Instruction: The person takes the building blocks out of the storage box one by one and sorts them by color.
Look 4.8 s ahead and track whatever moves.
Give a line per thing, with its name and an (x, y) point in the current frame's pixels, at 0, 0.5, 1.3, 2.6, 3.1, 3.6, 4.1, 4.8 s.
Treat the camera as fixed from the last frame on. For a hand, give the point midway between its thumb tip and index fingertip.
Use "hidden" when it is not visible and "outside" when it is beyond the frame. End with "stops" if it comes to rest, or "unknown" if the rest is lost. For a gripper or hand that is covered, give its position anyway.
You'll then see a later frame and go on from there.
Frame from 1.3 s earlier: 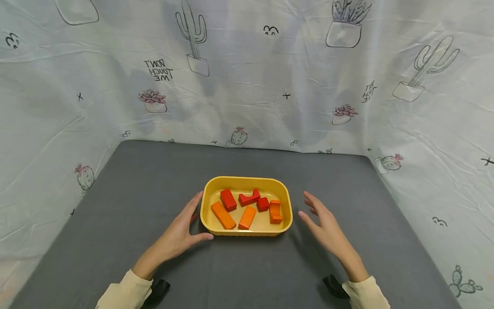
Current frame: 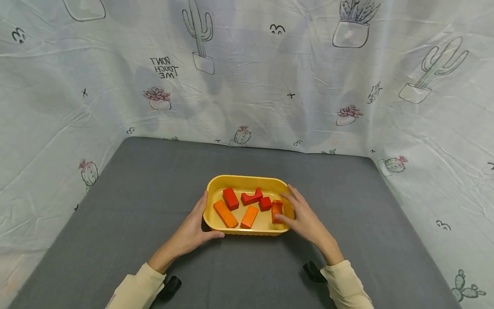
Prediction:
orange arch block: (277, 211) (277, 211) (277, 211) (272, 213) (273, 211) (273, 208) (281, 204) (310, 200)
right hand: (275, 207) (276, 210) (268, 207) (269, 216) (269, 214) (272, 210) (281, 205) (311, 202)

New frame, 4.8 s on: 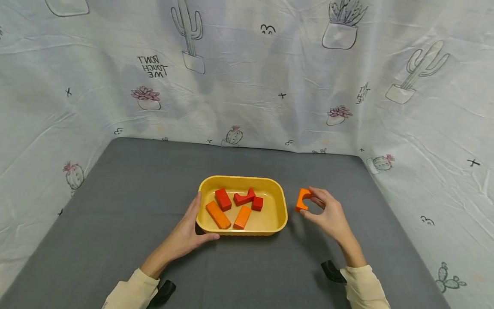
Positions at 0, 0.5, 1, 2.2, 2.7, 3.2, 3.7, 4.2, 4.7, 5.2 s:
right hand: (303, 201) (299, 198) (296, 197) (299, 195) (288, 191) (251, 207) (239, 215) (240, 219) (242, 221) (250, 215)

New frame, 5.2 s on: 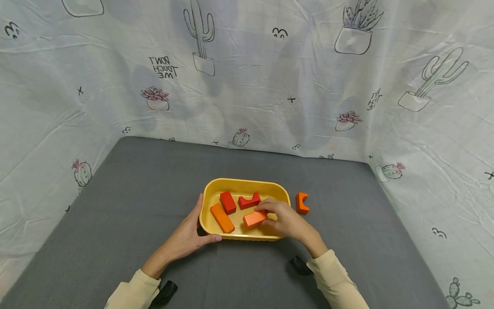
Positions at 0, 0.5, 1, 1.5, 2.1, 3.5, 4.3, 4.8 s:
orange rectangular block: (255, 219) (270, 211) (296, 204) (315, 200) (325, 204) stops
right hand: (255, 219) (271, 213) (297, 207) (318, 203) (329, 205) (325, 207) (311, 201) (287, 205)

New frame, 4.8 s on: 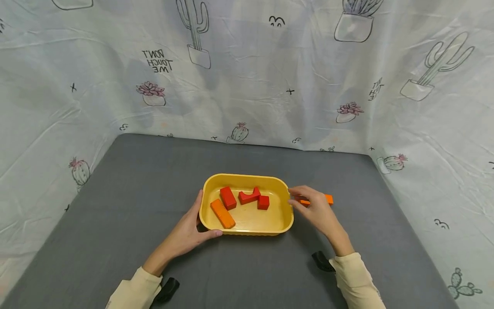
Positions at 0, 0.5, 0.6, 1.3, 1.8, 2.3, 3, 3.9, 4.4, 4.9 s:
long flat orange block: (222, 215) (222, 215) (222, 215) (222, 215) (222, 214) (221, 215) (227, 217) (238, 213) (253, 204) (275, 198)
right hand: (287, 200) (256, 207) (249, 211) (228, 223) (221, 226) (224, 225) (230, 221) (241, 215) (256, 208) (281, 201)

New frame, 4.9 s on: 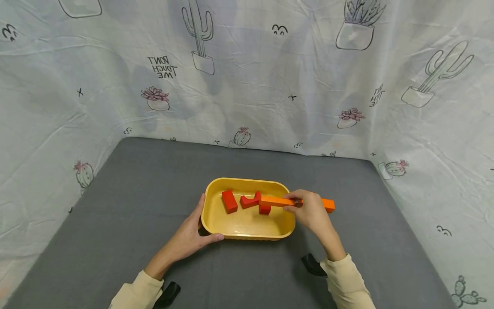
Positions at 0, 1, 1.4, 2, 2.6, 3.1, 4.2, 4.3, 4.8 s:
long flat orange block: (277, 202) (334, 204) (342, 206) (351, 208) stops
right hand: (283, 205) (338, 208) (347, 210) (357, 213) (354, 215) (356, 215) (353, 208) (353, 206) (342, 199)

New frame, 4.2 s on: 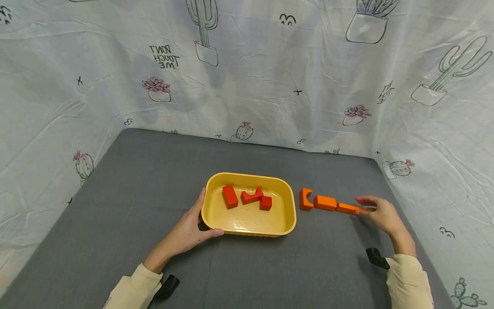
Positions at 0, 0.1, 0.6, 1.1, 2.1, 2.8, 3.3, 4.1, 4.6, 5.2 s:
small red cube: (266, 203) (266, 203) (266, 203) (266, 203) (266, 203) (265, 205) (266, 207) (271, 205) (295, 203) (315, 212)
right hand: (355, 207) (356, 205) (345, 198) (323, 197) (273, 203) (260, 209) (260, 212) (266, 208) (292, 207) (313, 215)

